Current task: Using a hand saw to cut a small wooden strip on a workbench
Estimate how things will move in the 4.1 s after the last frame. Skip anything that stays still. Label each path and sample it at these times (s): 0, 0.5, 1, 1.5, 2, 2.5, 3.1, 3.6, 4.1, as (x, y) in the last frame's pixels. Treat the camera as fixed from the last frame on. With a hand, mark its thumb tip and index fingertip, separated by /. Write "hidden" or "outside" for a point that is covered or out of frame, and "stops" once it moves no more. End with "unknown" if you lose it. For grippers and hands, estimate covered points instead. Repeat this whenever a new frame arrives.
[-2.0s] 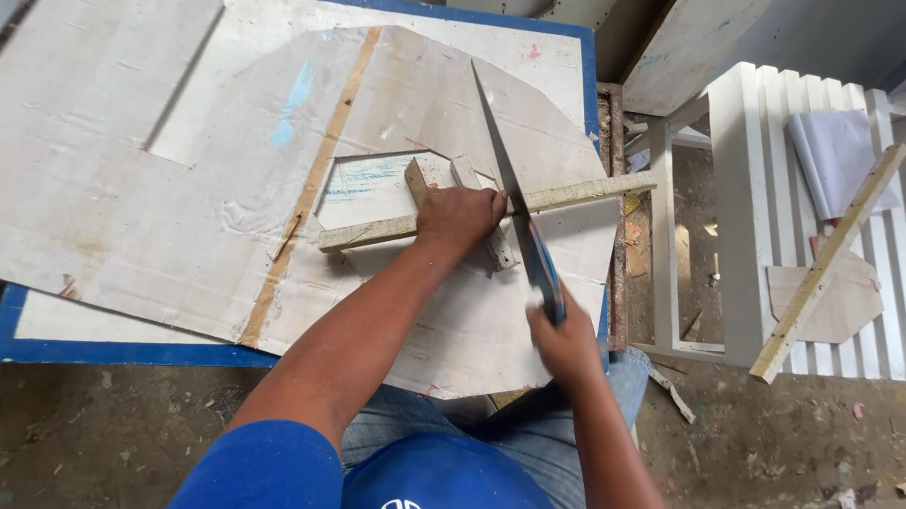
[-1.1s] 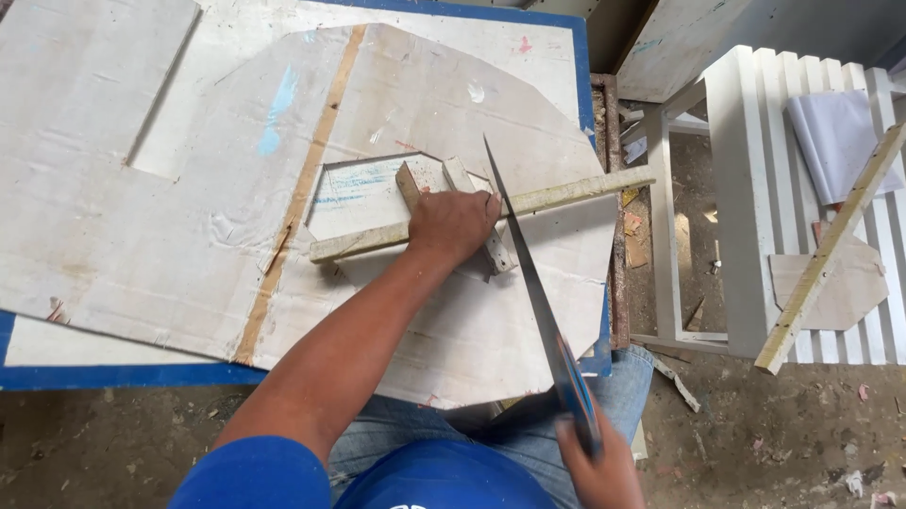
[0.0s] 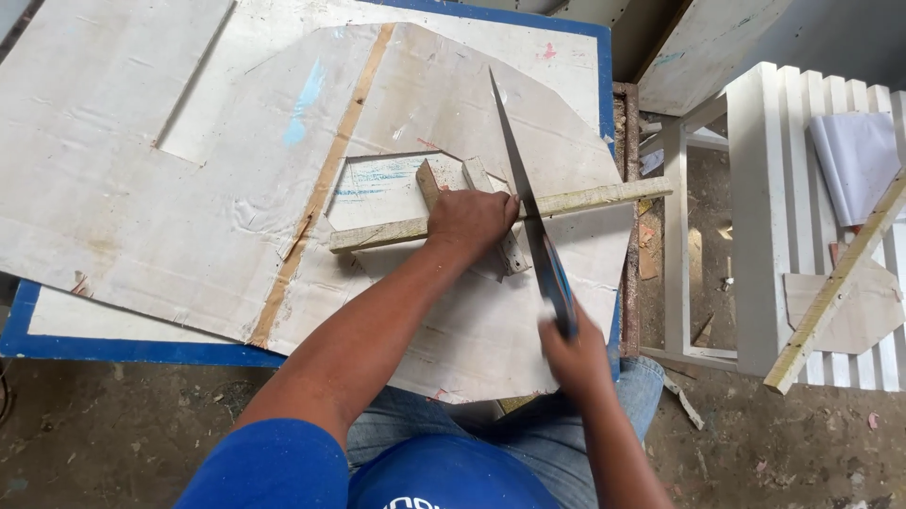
hand saw with blue handle: (534, 221) (570, 359) (535, 232) (526, 198) (534, 225) (542, 251) (523, 189) (554, 297) (561, 334)
right hand: (547, 329)/(544, 309) (597, 472)/(598, 452) (551, 343)/(564, 325) (544, 311)/(541, 297) unknown

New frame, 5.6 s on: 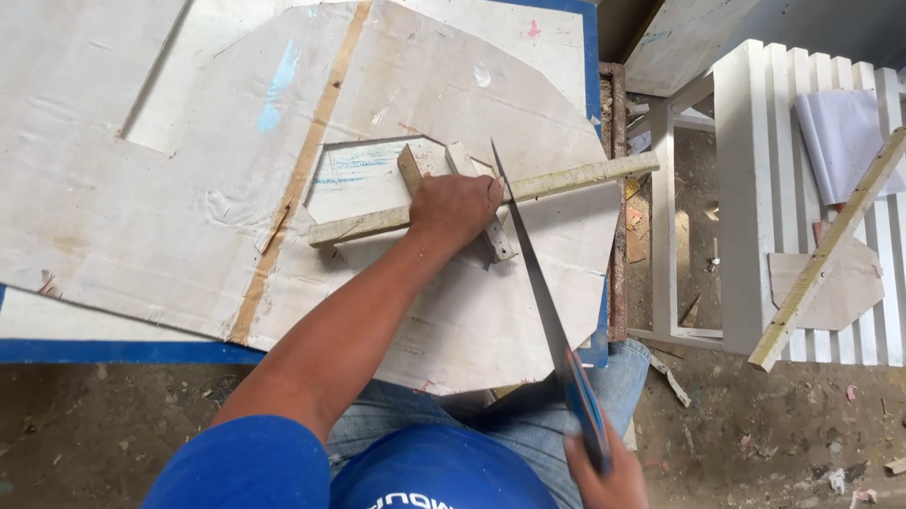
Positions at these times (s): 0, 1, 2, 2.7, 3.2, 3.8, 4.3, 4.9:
hand saw with blue handle: (552, 322) (536, 278) (505, 171) (509, 170) (548, 298) (514, 193) (550, 302) (564, 371)
right hand: (565, 431)/(573, 414) (555, 387)/(559, 376) (526, 283)/(522, 262) (525, 277)/(537, 247) (558, 418)/(570, 398) (535, 290)/(554, 244) (576, 406)/(589, 368) (585, 475)/(604, 442)

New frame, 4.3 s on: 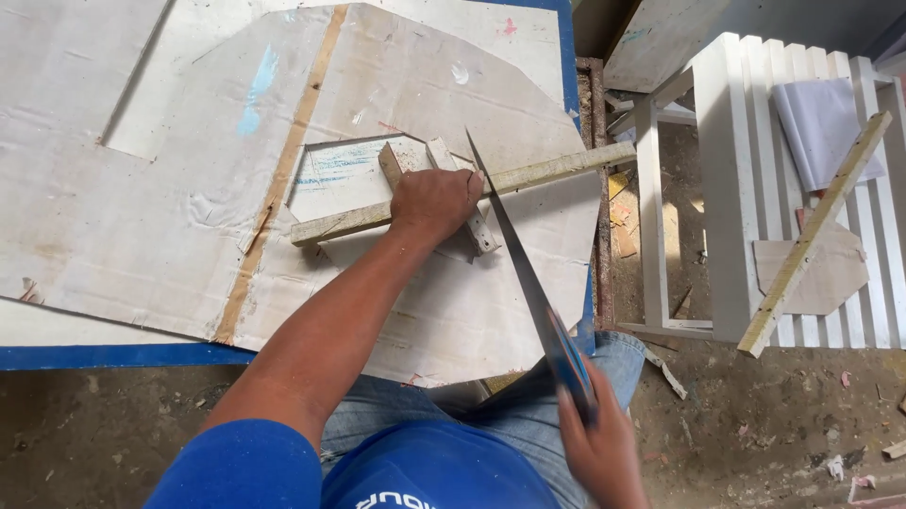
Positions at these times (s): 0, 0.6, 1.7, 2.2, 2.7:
hand saw with blue handle: (534, 293) (551, 362) (492, 185) (558, 353) (509, 232)
right hand: (563, 394)/(575, 357) (574, 464)/(594, 430) (521, 285)/(531, 249) (584, 453)/(598, 422) (532, 335)/(546, 300)

